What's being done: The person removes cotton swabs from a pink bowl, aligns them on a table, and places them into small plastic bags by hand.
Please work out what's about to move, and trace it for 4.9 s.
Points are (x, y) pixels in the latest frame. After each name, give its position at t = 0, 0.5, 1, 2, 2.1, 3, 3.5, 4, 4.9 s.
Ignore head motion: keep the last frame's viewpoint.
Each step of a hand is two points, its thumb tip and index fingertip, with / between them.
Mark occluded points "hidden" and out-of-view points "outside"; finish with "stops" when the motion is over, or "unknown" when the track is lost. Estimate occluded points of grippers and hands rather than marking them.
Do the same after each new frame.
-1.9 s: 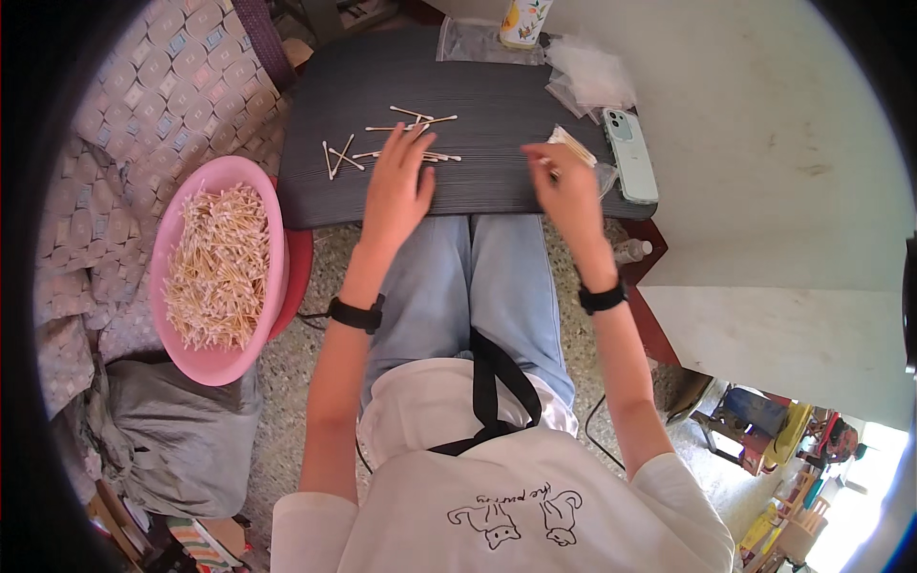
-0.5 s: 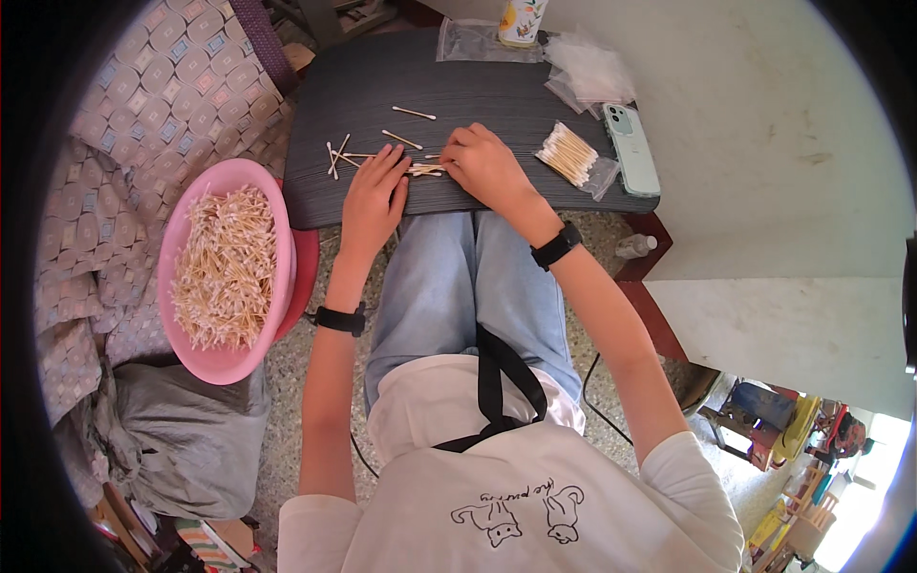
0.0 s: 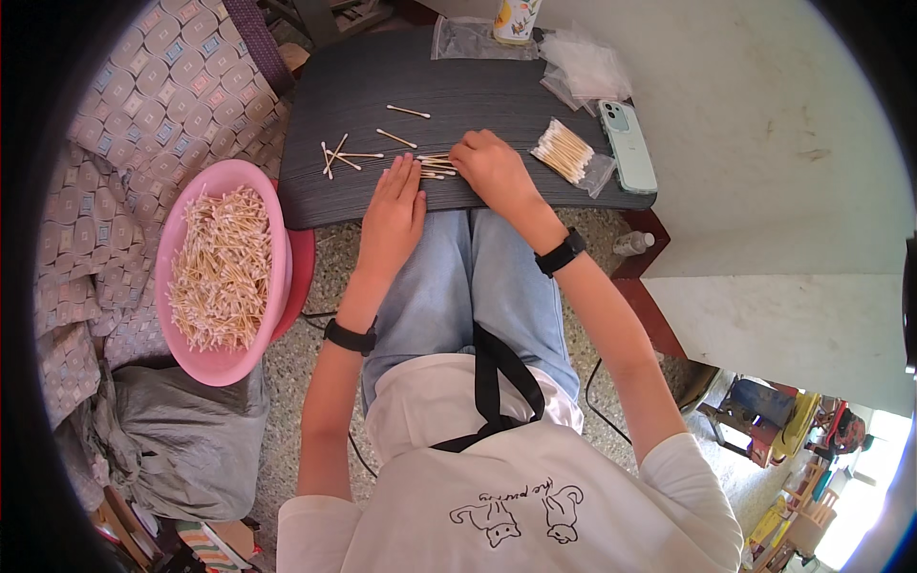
bunch of wooden cotton swabs: (436, 166) (435, 169) (443, 167) (445, 172) (444, 173) (445, 170) (449, 169) (447, 170) (464, 193)
left hand: (420, 191)/(417, 160) (434, 194)/(430, 160) (457, 192)/(435, 157) (430, 185)/(426, 146) (429, 187)/(425, 148) (410, 155)/(401, 133) (443, 183)/(437, 151) (438, 174)/(436, 166) (449, 197)/(450, 188)
right hand: (458, 161)/(459, 161) (461, 183)/(448, 168) (455, 164)/(444, 141) (453, 170)/(448, 136) (455, 175)/(450, 140) (462, 151)/(468, 122) (459, 181)/(452, 151) (458, 172)/(458, 165) (482, 205)/(476, 189)

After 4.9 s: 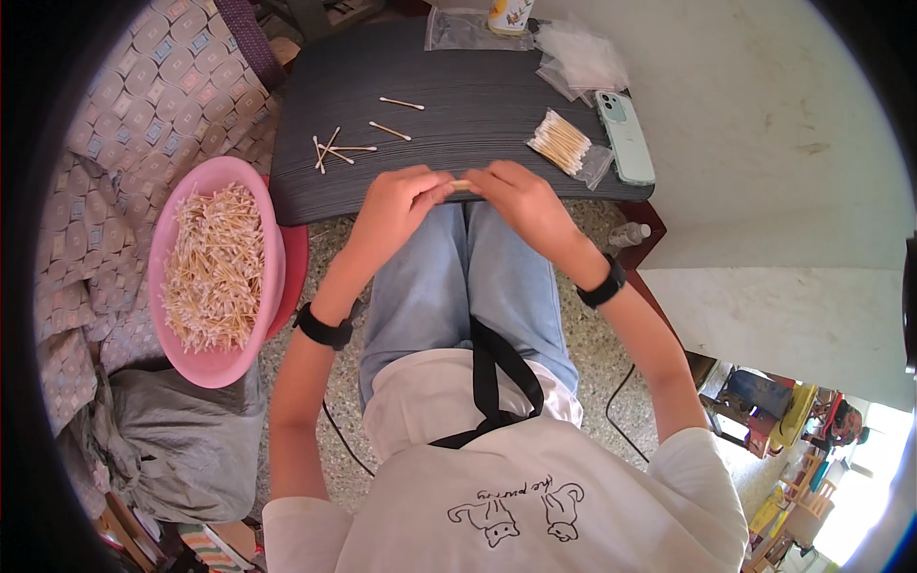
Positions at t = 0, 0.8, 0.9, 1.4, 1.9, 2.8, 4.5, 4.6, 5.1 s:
bunch of wooden cotton swabs: (460, 185) (627, 184) (619, 184) (586, 185) (578, 177) hidden hidden hidden hidden
left hand: (444, 189)/(445, 180) (508, 213)/(511, 214) (511, 213)/(514, 214) (571, 206)/(565, 179) (574, 195)/(559, 148) (573, 188)/(567, 178) (566, 185)/(567, 150) stops
right hand: (478, 197)/(472, 180) (632, 197)/(621, 198) (626, 194)/(615, 199) (596, 196)/(582, 203) (586, 187)/(591, 178) (585, 181)/(598, 169) (570, 188)/(576, 175) (570, 187)/(576, 174) (578, 174)/(589, 155)

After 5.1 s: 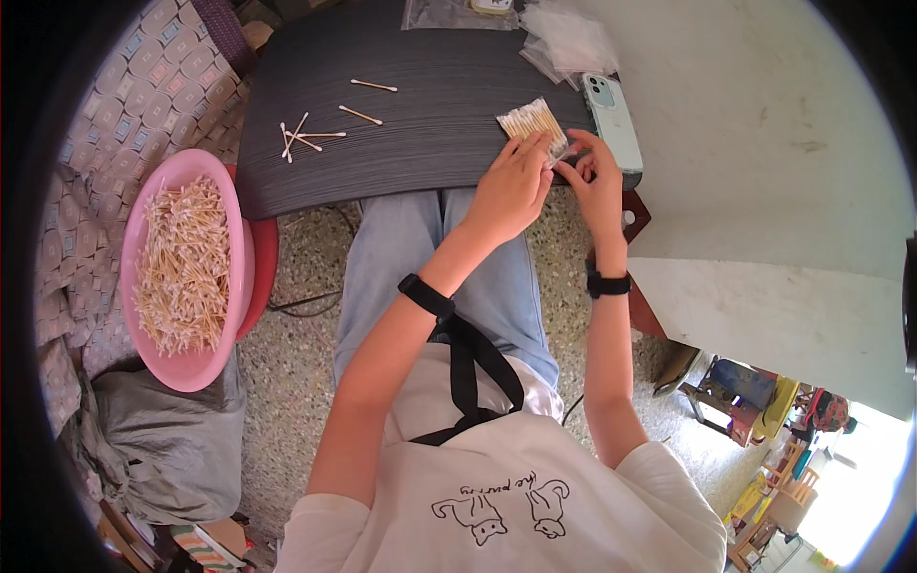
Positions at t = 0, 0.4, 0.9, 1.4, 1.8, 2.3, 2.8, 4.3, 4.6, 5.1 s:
small clear bag of cotton swabs: (534, 129) (532, 128) (532, 127) (531, 127) (532, 125) (529, 124) (557, 123) stops
bunch of wooden cotton swabs: (308, 135) (308, 135) (308, 135) (308, 135) (308, 135) (308, 135) (308, 135) (403, 127) (409, 137) (421, 155)
left hand: (548, 170)/(549, 141) (547, 171)/(548, 142) (550, 178)/(545, 160) (546, 184)/(547, 133) (540, 191)/(556, 141) (537, 190)/(555, 139) (539, 199)/(564, 147) (377, 133)/(398, 100) (390, 142)/(404, 105) (421, 170)/(415, 125)
right hand: (562, 160)/(574, 141) (554, 164)/(559, 142) (557, 154)/(563, 139) (558, 150)/(563, 143) (569, 148)/(573, 133) (562, 144)/(565, 134) (602, 137)/(601, 122) (428, 134)/(423, 129) (431, 139)/(423, 113) (433, 164)/(426, 126)

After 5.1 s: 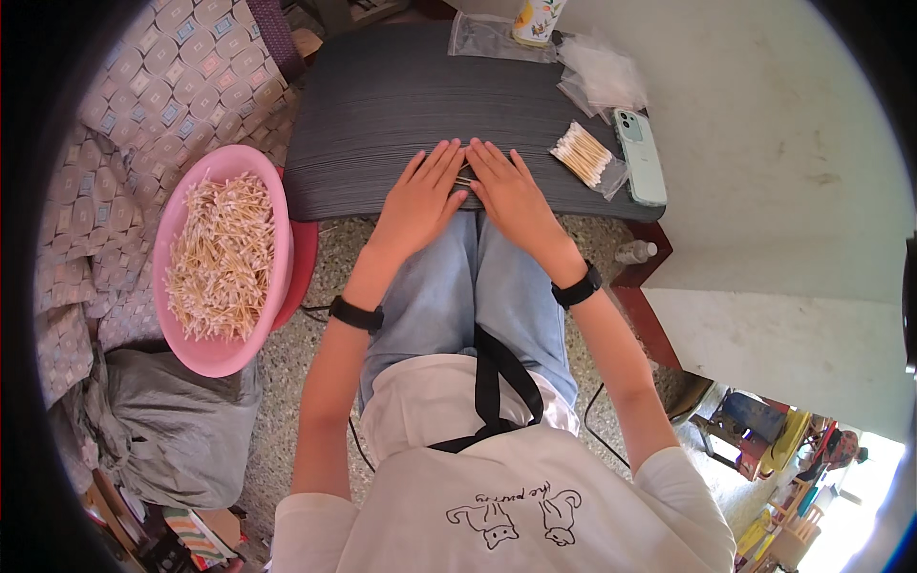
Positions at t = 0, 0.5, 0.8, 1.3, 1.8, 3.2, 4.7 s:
bunch of wooden cotton swabs: (464, 176) (466, 169) (476, 166) (472, 166) (471, 166) (481, 163) (476, 169)
left hand: (462, 190)/(458, 148) (470, 200)/(471, 154) (464, 193)/(461, 149) (460, 215)/(458, 173) (457, 186)/(444, 151) (465, 152)/(449, 122) (469, 174)/(461, 169)
right hand: (472, 186)/(468, 149) (475, 187)/(479, 150) (480, 179)/(485, 142) (484, 216)/(492, 172) (485, 179)/(494, 145) (503, 162)/(503, 132) (494, 175)/(487, 166)

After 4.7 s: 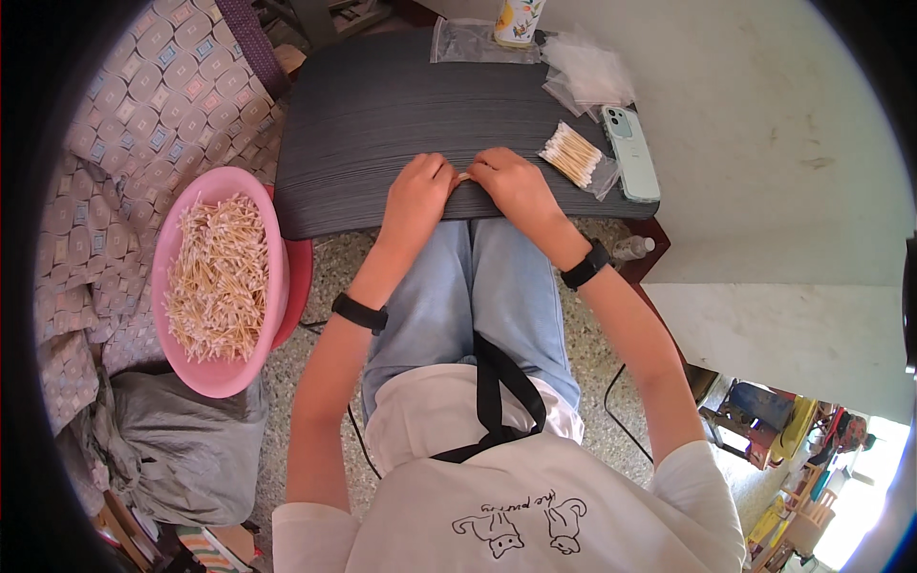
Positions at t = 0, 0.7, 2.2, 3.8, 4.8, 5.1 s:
bunch of wooden cotton swabs: (463, 176) (463, 174) (502, 241) (595, 192) hidden hidden
left hand: (457, 181)/(449, 177) (445, 184)/(450, 174) (489, 252)/(502, 238) (588, 189)/(579, 182) (573, 202)/(585, 163) (570, 202)/(584, 162)
right hand: (482, 181)/(475, 172) (483, 185)/(472, 166) (509, 254)/(498, 252) (604, 204)/(597, 201) (578, 192)/(591, 176) (577, 197)/(588, 186)

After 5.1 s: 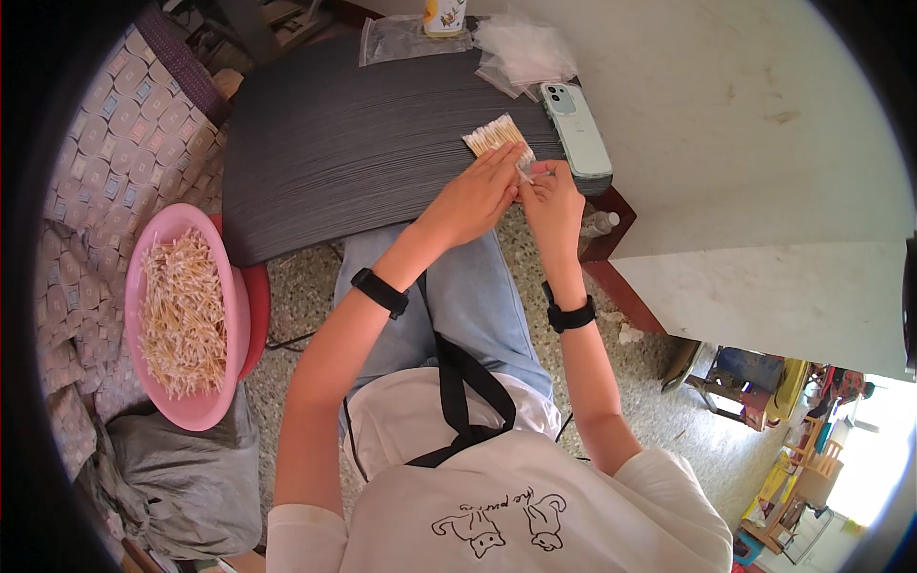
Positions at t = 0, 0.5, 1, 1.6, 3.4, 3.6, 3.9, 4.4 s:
left hand: (517, 188)/(527, 145) (518, 186)/(526, 144) (514, 182)/(506, 178) (516, 183)/(514, 168) unknown
right hand: (525, 182)/(536, 169) (524, 175)/(525, 174) (522, 176)/(533, 151) (516, 173)/(529, 151) (526, 161)/(533, 145) (528, 160)/(532, 144) (536, 158)/(541, 141) (535, 157)/(538, 142)

